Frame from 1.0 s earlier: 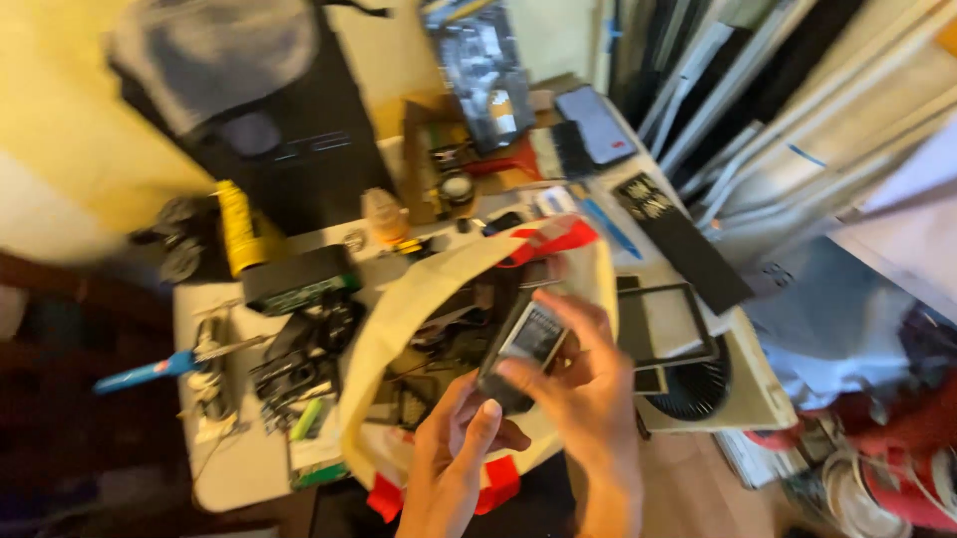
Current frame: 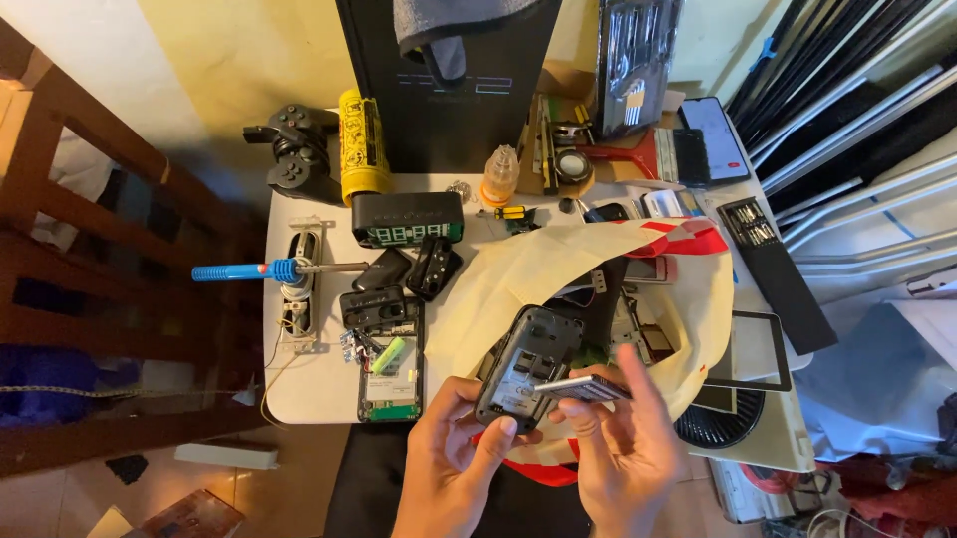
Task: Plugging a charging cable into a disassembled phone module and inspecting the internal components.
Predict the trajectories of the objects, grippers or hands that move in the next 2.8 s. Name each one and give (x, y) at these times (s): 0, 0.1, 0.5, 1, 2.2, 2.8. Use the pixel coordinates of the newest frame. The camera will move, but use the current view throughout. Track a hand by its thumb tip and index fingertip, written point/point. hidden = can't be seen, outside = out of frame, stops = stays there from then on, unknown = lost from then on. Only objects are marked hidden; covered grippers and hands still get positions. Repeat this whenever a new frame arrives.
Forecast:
black phone with open back: (529, 366) (531, 367) (543, 370) (545, 373) (542, 389) (541, 380)
flat silver and black phone battery: (583, 389) (584, 389) (602, 391) (620, 410) (541, 398) (541, 390)
left hand: (510, 413)/(495, 407) (512, 412)/(497, 407) (523, 418)/(511, 407) (521, 420)/(520, 397) (524, 425)/(523, 408) (523, 428)/(518, 414)
right hand: (564, 406)/(625, 349) (565, 404)/(636, 349) (597, 413)/(645, 383) (601, 423)/(637, 398) (565, 401)/(565, 381) (554, 405)/(583, 369)

